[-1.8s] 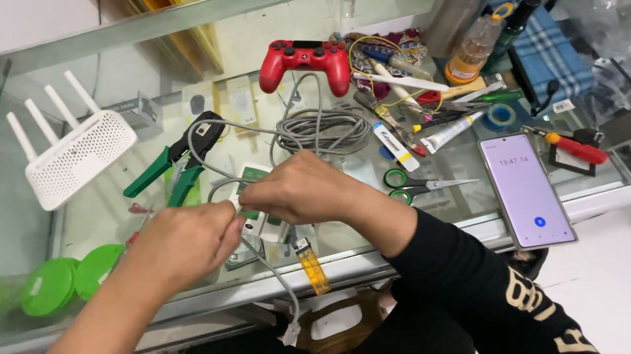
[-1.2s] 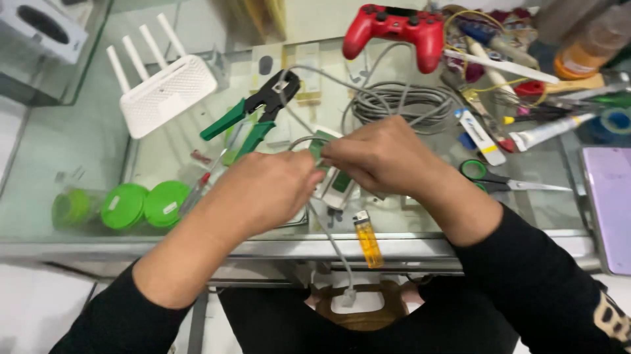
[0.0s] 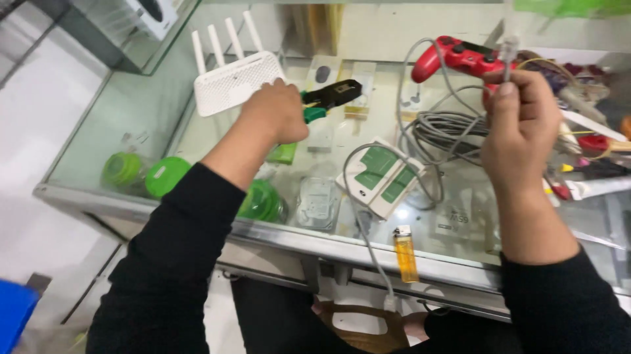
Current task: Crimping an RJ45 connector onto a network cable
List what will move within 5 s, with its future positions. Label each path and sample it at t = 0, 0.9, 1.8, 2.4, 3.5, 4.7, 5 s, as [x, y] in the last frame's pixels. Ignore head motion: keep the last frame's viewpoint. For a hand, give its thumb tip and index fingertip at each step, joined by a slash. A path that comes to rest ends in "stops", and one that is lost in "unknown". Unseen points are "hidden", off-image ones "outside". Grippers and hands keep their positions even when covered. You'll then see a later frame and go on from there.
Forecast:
black crimping tool with green handles: [317, 101] [477, 89] [470, 97] [473, 104] [472, 113] [475, 124] [461, 133]
grey network cable: [449, 133] [441, 154] [440, 162] [445, 170] [439, 176] [452, 87] [454, 90]
left hand: [297, 124]/[290, 98] [410, 119]/[426, 45] [398, 108]/[416, 69] [409, 108]/[420, 81] [426, 111]/[426, 74] [415, 96]/[423, 87] [407, 96]/[422, 85]
right hand: [511, 84]/[495, 81] [474, 108]/[465, 101] [477, 124]/[465, 122] [488, 136]/[480, 150] [470, 132]/[466, 145] [454, 128]/[447, 127] [452, 131]/[449, 127]

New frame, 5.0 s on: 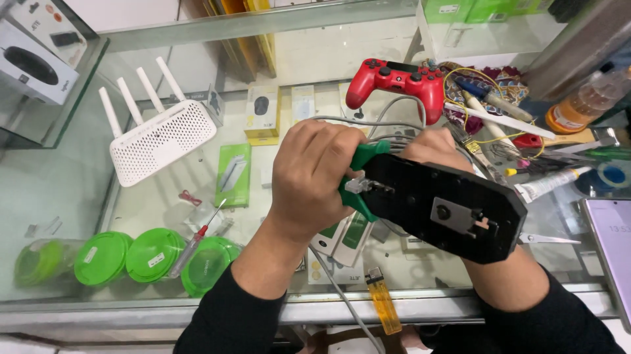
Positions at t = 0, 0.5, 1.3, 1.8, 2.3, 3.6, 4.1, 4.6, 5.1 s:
black crimping tool with green handles: [414, 195] [409, 194] [414, 197] [409, 197] [417, 192] [411, 193] [411, 187] [417, 181] [390, 118]
grey network cable: [394, 130] [395, 138] [398, 140] [395, 142] [400, 139] [399, 140] [398, 138] [397, 135] [386, 187]
left hand: [346, 155]/[359, 141] [344, 167]/[363, 145] [336, 162]/[359, 136] [337, 166]/[358, 144] [343, 165]/[366, 135] [340, 162]/[362, 138] [338, 159]/[359, 135] [345, 164]/[364, 136] [366, 167]/[360, 145]
right hand: [403, 177]/[398, 166] [389, 160]/[387, 155] [400, 166]/[400, 167] [403, 170]/[403, 173] [404, 169]/[407, 176] [410, 175]/[415, 189] [407, 165]/[415, 185] [402, 160]/[413, 190] [385, 152]/[383, 163]

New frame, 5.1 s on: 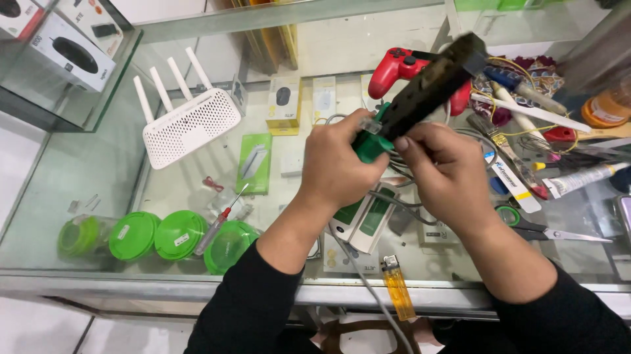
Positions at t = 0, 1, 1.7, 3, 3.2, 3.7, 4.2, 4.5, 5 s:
black crimping tool with green handles: [409, 103] [398, 86] [411, 94] [436, 118] [441, 135] [442, 153] [435, 157] [436, 159] [432, 148]
grey network cable: [402, 172] [397, 170] [403, 164] [407, 175] [412, 185] [415, 200] [413, 202] [411, 203] [409, 196]
left hand: [383, 152]/[378, 130] [380, 151]/[374, 149] [386, 150]/[375, 148] [373, 150]/[377, 110] [367, 142]/[375, 113] [374, 139]/[381, 114] [367, 133]/[375, 119] [366, 131]/[375, 121] [359, 133]/[369, 125]
right hand: [403, 137]/[400, 148] [399, 137]/[399, 138] [404, 138]/[402, 144] [427, 143]/[406, 140] [422, 139]/[401, 142] [418, 136]/[411, 151] [419, 157]/[411, 154] [412, 160]/[409, 158] [404, 154]/[408, 163]

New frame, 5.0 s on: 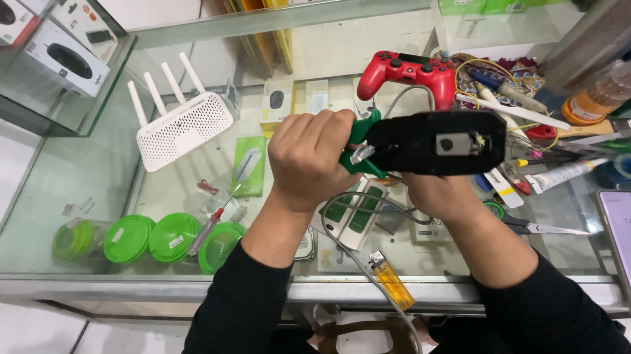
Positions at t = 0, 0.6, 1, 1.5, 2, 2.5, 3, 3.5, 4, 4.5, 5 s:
black crimping tool with green handles: [409, 144] [260, 131] [217, 125] [369, 92] [356, 141] [357, 139] [360, 140] [370, 143] [400, 141] [460, 120] [426, 138]
grey network cable: [392, 192] [387, 154] [390, 159] [391, 155] [393, 197] [389, 195] [385, 195] [383, 198] [402, 199] [409, 163] [404, 178]
left hand: [340, 131]/[349, 123] [264, 165]/[240, 128] [220, 176]/[252, 135] [351, 145]/[329, 72] [337, 137]/[345, 108] [334, 133]/[347, 116] [332, 132]/[347, 116] [344, 133]/[349, 123] [362, 143]/[353, 132] [384, 142]/[382, 91] [372, 138]/[360, 126]
right hand: [387, 152]/[391, 160] [395, 122]/[390, 120] [416, 119]/[409, 109] [411, 123]/[412, 120] [418, 131]/[428, 136] [408, 148]/[419, 143] [414, 154]/[418, 146] [417, 156]/[412, 148] [421, 165]/[412, 159] [417, 131]/[413, 133] [404, 148]/[408, 154]

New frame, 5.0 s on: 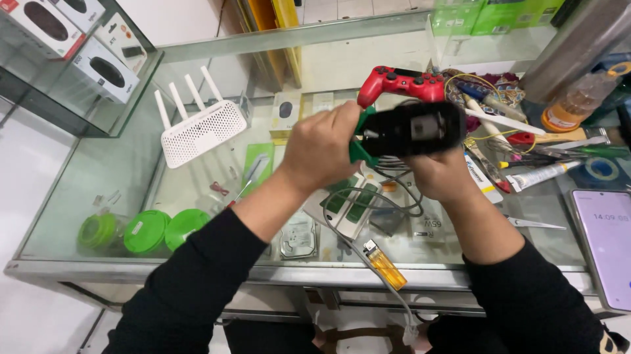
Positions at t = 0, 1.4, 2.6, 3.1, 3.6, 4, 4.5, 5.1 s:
black crimping tool with green handles: [399, 131] [411, 105] [321, 126] [171, 198] [179, 198] [184, 200] stops
grey network cable: [392, 172] [403, 169] [380, 164] [379, 163] [378, 163] [382, 158] [377, 147] [380, 147]
left hand: [364, 136]/[354, 127] [387, 160]/[366, 143] [327, 183]/[300, 147] [188, 218]/[154, 197] [199, 214]/[152, 185] [360, 139]/[366, 112] [369, 130]/[367, 129] [366, 150]/[371, 145]
right hand: [392, 147]/[395, 152] [399, 139]/[403, 135] [393, 129]/[397, 132] unknown

